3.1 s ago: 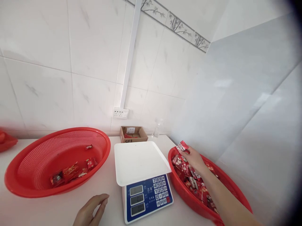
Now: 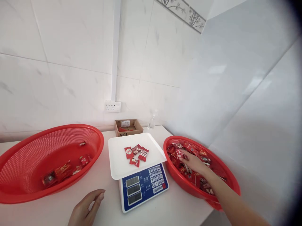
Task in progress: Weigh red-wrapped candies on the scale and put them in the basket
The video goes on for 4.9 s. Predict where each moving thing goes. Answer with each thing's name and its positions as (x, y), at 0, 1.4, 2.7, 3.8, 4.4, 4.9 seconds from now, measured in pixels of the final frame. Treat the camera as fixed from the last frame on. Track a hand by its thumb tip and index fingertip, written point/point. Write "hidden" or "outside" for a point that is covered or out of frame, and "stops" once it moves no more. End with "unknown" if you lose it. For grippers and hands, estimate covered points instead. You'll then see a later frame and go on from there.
red candy with white dots: (179, 154) (175, 146) (137, 154) stops
left hand: (104, 197)/(105, 193) (88, 201)/(71, 179) (62, 203)/(90, 179) (71, 200)/(94, 183) (75, 196)/(97, 182) (82, 197)/(104, 184)
right hand: (182, 159)/(178, 151) (177, 152)/(175, 151) (154, 164)/(154, 158) (136, 165)/(135, 157) (169, 154)/(167, 147) (173, 164)/(173, 167)

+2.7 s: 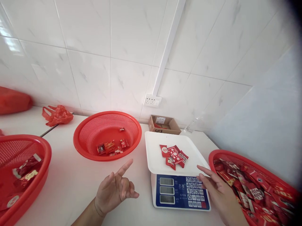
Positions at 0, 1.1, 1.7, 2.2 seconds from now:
left hand: (115, 171)/(133, 161) (120, 172)/(136, 166) (123, 170)/(138, 166) (126, 173)/(141, 170)
right hand: (198, 173)/(195, 166) (173, 166)/(171, 157) (221, 170)/(218, 160) (223, 183)/(220, 187)

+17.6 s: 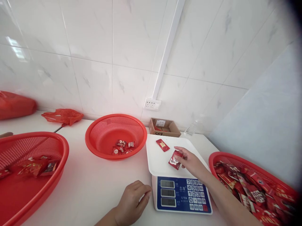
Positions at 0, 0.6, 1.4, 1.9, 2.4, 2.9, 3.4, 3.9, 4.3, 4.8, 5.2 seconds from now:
red candy with white lettering: (176, 159) (182, 160) (192, 162) stops
red candy with colorful print: hidden hidden hidden hidden hidden (233, 163) (187, 150) (178, 142) (179, 145) (183, 147) (183, 147)
right hand: (175, 154)/(173, 148) (160, 154)/(158, 148) (230, 197)/(223, 186) (225, 189)/(228, 190) unknown

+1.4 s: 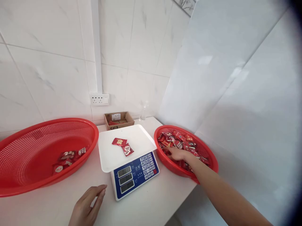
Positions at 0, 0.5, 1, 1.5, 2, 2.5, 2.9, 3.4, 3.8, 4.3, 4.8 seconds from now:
red candy with colorful print: hidden hidden hidden (163, 134) (133, 136) (125, 133) (125, 135) (129, 135) stops
small red candy with white stripe: hidden hidden hidden hidden hidden hidden hidden hidden hidden (173, 148) (121, 147)

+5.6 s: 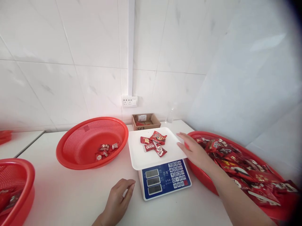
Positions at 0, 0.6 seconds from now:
right hand: (177, 144)/(175, 136) (201, 167)/(197, 163)

